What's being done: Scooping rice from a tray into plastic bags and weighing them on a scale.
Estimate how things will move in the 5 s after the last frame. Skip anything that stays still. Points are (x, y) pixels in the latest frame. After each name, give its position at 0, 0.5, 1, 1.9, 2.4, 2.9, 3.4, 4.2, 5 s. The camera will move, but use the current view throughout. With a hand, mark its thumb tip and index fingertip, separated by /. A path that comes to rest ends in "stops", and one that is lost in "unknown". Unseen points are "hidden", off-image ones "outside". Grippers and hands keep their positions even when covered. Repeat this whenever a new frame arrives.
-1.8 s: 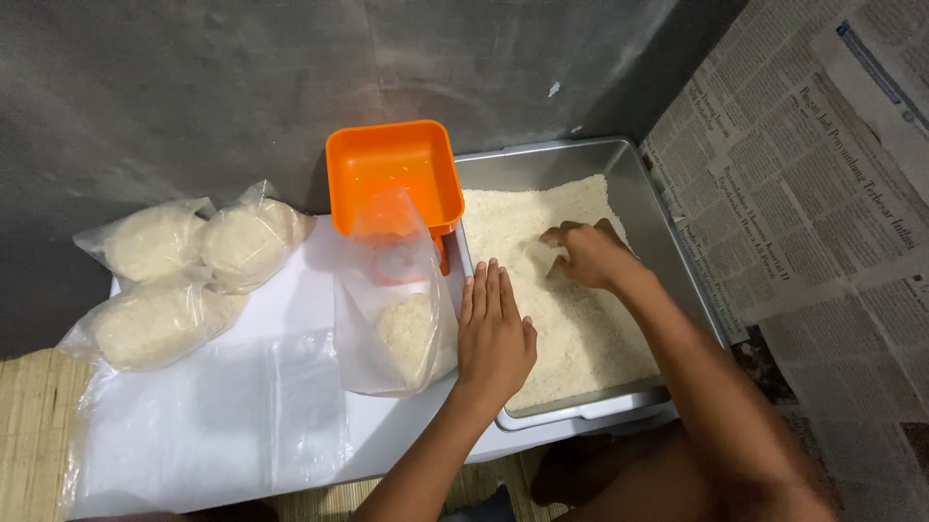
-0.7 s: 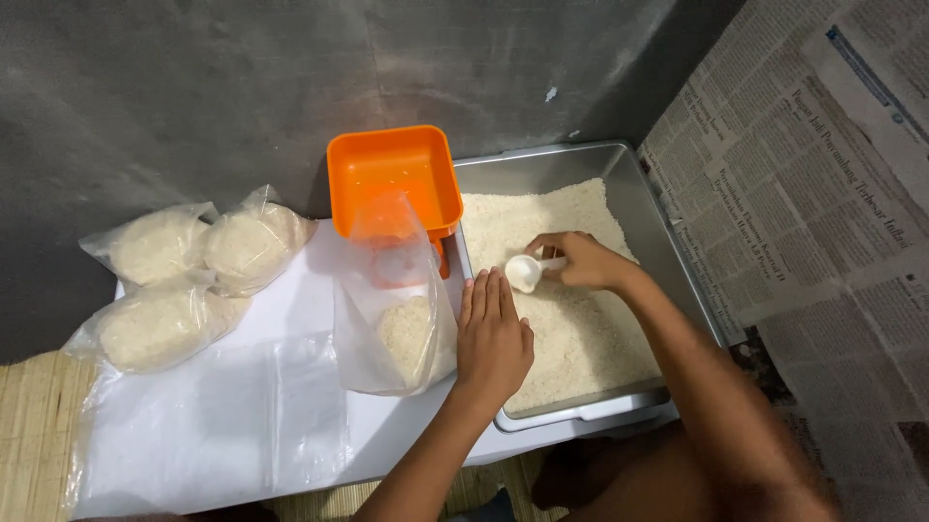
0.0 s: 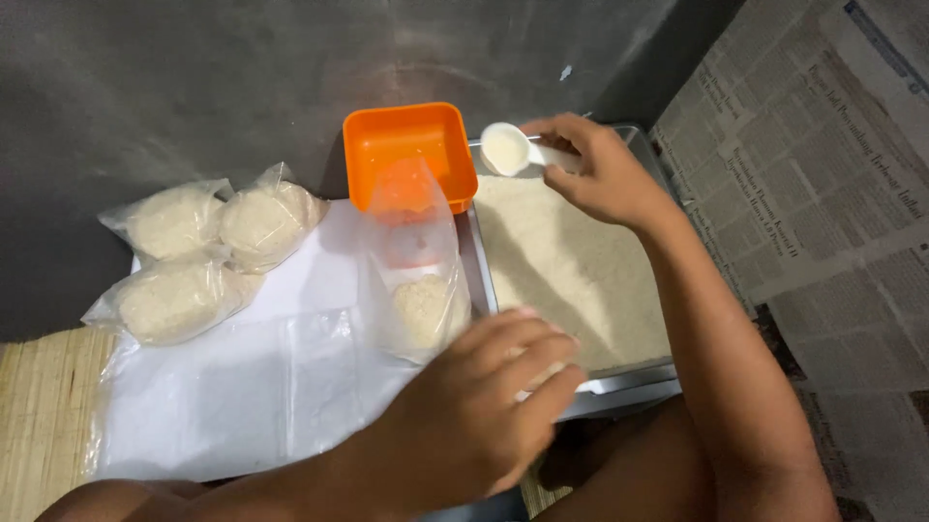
white plastic measuring scoop: (527, 152) (440, 173) (418, 203) (414, 222) (396, 215) (548, 159) (584, 254) (577, 262) (565, 265)
open clear plastic bag of rice: (414, 273) (412, 290) (412, 294) (415, 298) (413, 299) (407, 274) stops
left hand: (549, 412)/(576, 371) (360, 260)/(318, 302) (351, 272)/(331, 300) (346, 269)/(332, 293) (345, 272)/(332, 292) (582, 382)/(572, 393) (535, 304)/(536, 266) (523, 302)/(521, 289) (523, 294)/(536, 290)
right hand: (558, 177)/(528, 136) (480, 201)/(438, 142) (465, 217)/(417, 174) (451, 219)/(418, 201) (441, 217)/(414, 200) (591, 176)/(593, 153) (617, 253)/(591, 243) (593, 257)/(582, 251) (586, 264)/(570, 254)

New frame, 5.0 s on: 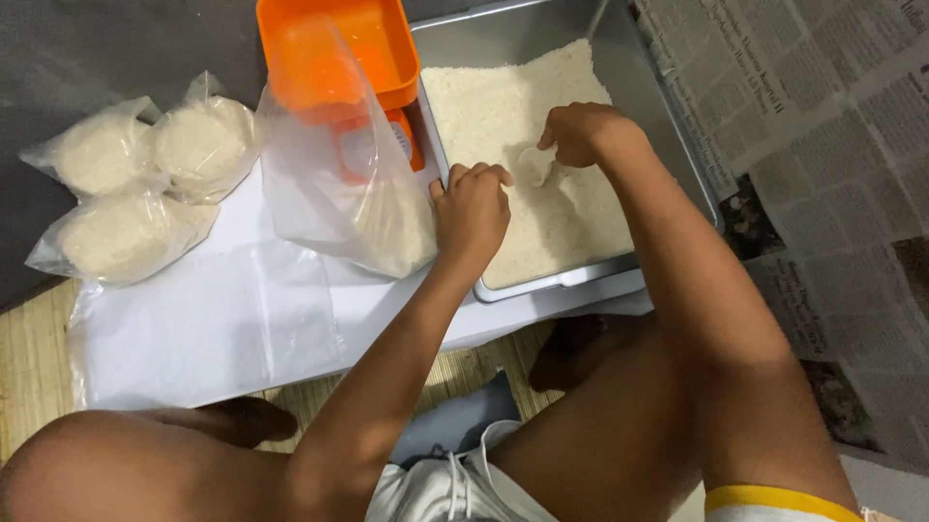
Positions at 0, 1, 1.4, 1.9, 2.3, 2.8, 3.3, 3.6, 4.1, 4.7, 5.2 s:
white plastic measuring scoop: (541, 161) (541, 166) (548, 159) (568, 119) (568, 69) (403, 30) (296, 96) outside (527, 141) (530, 137) (554, 48)
left hand: (495, 193)/(509, 187) (488, 188)/(505, 186) (485, 193)/(494, 180) (479, 206)/(488, 204) (526, 170)/(528, 179) (259, 114)/(208, 138) (220, 135)/(205, 176) (225, 135)/(204, 176) (247, 132)/(217, 181) (258, 129)/(230, 181) (263, 124)/(215, 178)
right hand: (564, 156)/(547, 149) (562, 168)/(552, 155) (567, 158)/(552, 146) (585, 122)/(573, 108) (588, 80)/(578, 77) (434, 44)/(425, 2) (363, 67)/(340, 63) (507, 19)/outside (554, 142)/(540, 130) (557, 145)/(539, 137) (583, 67)/(575, 52)

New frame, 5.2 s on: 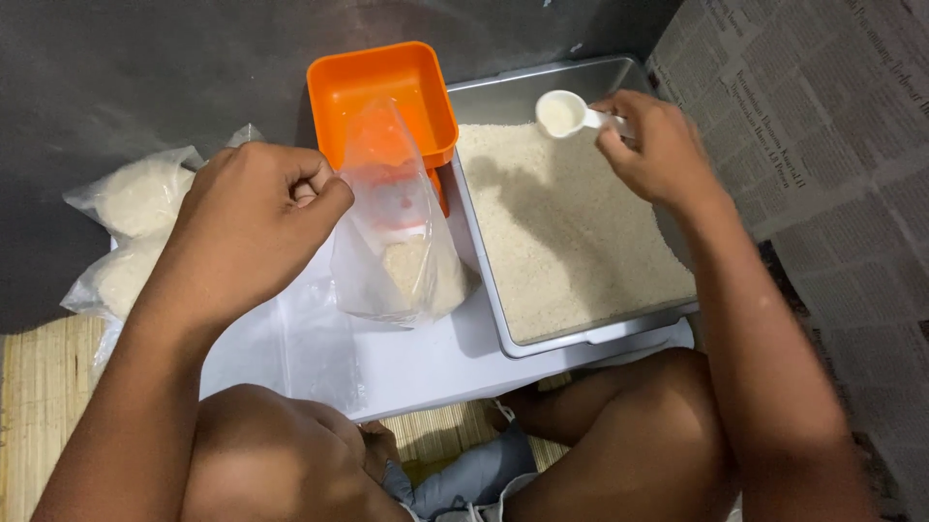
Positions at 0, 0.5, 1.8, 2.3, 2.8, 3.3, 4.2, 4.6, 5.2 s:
white plastic measuring scoop: (582, 116) (473, 100) (609, 124) (586, 133) (524, 158) (563, 189) (510, 218) (526, 235) (550, 224)
left hand: (330, 192)/(286, 240) (329, 190)/(278, 238) (317, 191)/(270, 240) (323, 186)/(277, 234) (309, 188)/(267, 237) (528, 388)/(506, 383) (512, 369)/(530, 303) (507, 364)/(529, 306) (505, 366)/(527, 307)
right hand: (609, 134)/(601, 119) (510, 118)/(494, 78) (631, 139)/(621, 121) (612, 155)/(599, 145) (559, 178)/(527, 166) (608, 184)/(579, 188) (530, 220)/(523, 211) (542, 235)/(539, 224) (552, 226)/(560, 224)

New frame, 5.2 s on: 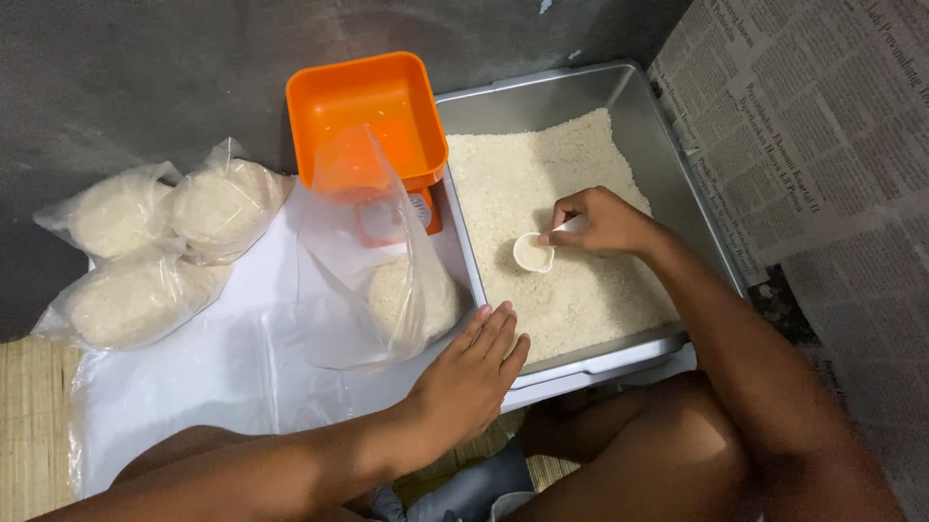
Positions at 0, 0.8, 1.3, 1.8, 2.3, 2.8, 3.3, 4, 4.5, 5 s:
white plastic measuring scoop: (546, 242) (548, 231) (548, 224) (548, 224) (546, 222) (546, 225) (546, 225) (546, 224) (526, 154) (407, 161)
left hand: (497, 394)/(521, 332) (497, 393)/(521, 333) (488, 365)/(515, 304) (486, 363)/(512, 305) (487, 362)/(512, 305) (487, 365)/(511, 306) (487, 364)/(511, 306) (487, 366)/(510, 306) (535, 399)/(531, 397) (322, 224)/(279, 270)
right hand: (548, 244)/(557, 242) (546, 234)/(563, 228) (543, 218)/(571, 219) (544, 215)/(572, 217) (542, 215)/(571, 217) (544, 215)/(570, 217) (545, 220)/(570, 216) (544, 215)/(568, 215) (560, 175)/(548, 155) (456, 188)/(440, 147)

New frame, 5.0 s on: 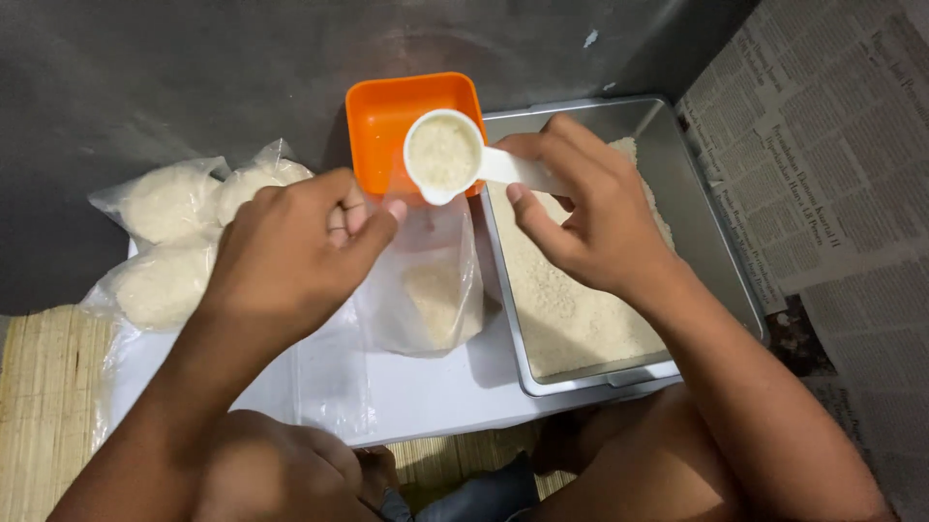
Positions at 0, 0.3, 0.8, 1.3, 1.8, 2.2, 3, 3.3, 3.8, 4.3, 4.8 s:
white plastic measuring scoop: (478, 162) (463, 173) (457, 179) (442, 183) (579, 144) (607, 217) stops
open clear plastic bag of rice: (424, 271) (429, 271) (427, 274) (424, 266) (432, 257) (438, 256) (426, 275) (421, 268) (412, 267) (407, 268) (426, 293)
left hand: (390, 216)/(346, 254) (380, 218)/(355, 254) (375, 216)/(351, 256) (363, 217)/(346, 252) (320, 220)/(332, 235) (399, 300)/(401, 251) (311, 269)/(326, 286) (334, 272)/(350, 242) (271, 278)/(303, 272) (260, 258)/(285, 250) (315, 312)/(317, 289)
right hand: (517, 191)/(506, 153) (499, 199)/(487, 161) (501, 198)/(482, 166) (492, 190)/(476, 178) (611, 169)/(611, 155) (478, 292)/(474, 231) (531, 262)/(513, 267) (518, 260)/(519, 191) (528, 240)/(522, 238) (522, 234)/(520, 228) (476, 365)/(484, 331)

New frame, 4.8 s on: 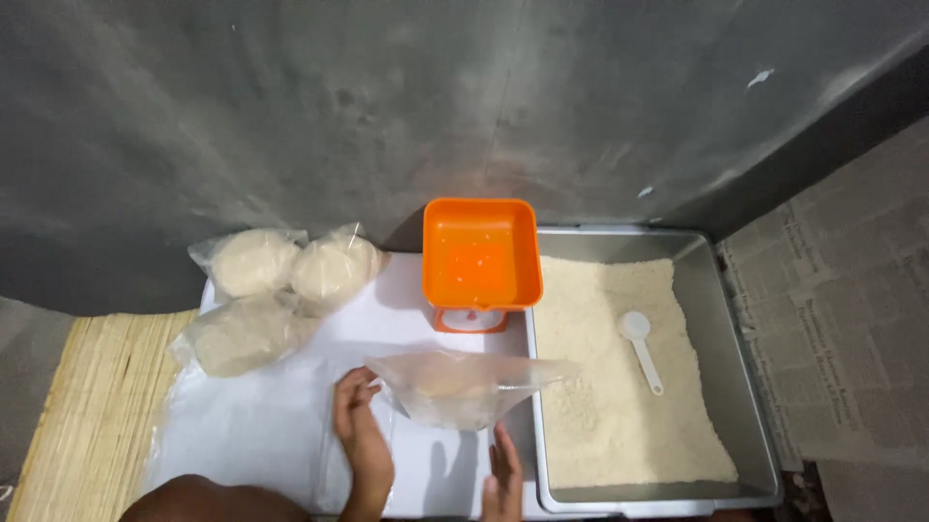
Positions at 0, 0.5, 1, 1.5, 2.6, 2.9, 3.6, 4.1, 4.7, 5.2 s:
open clear plastic bag of rice: (459, 387) (463, 407) (461, 423) (462, 415) (477, 401) (454, 415) (511, 176) (511, 173) (514, 180) (513, 182)
left hand: (360, 399)/(366, 376) (401, 382)/(426, 372) (389, 383)/(438, 366) (404, 360)/(444, 353) (424, 451)/(421, 396) (410, 479)/(394, 412) (435, 277)/(439, 215) (445, 271)/(438, 208) (403, 278)/(397, 200) (404, 313)/(403, 269)
right hand: (494, 473)/(508, 438) (490, 431)/(477, 423) (478, 413)/(465, 384) (479, 495)/(490, 444) unknown

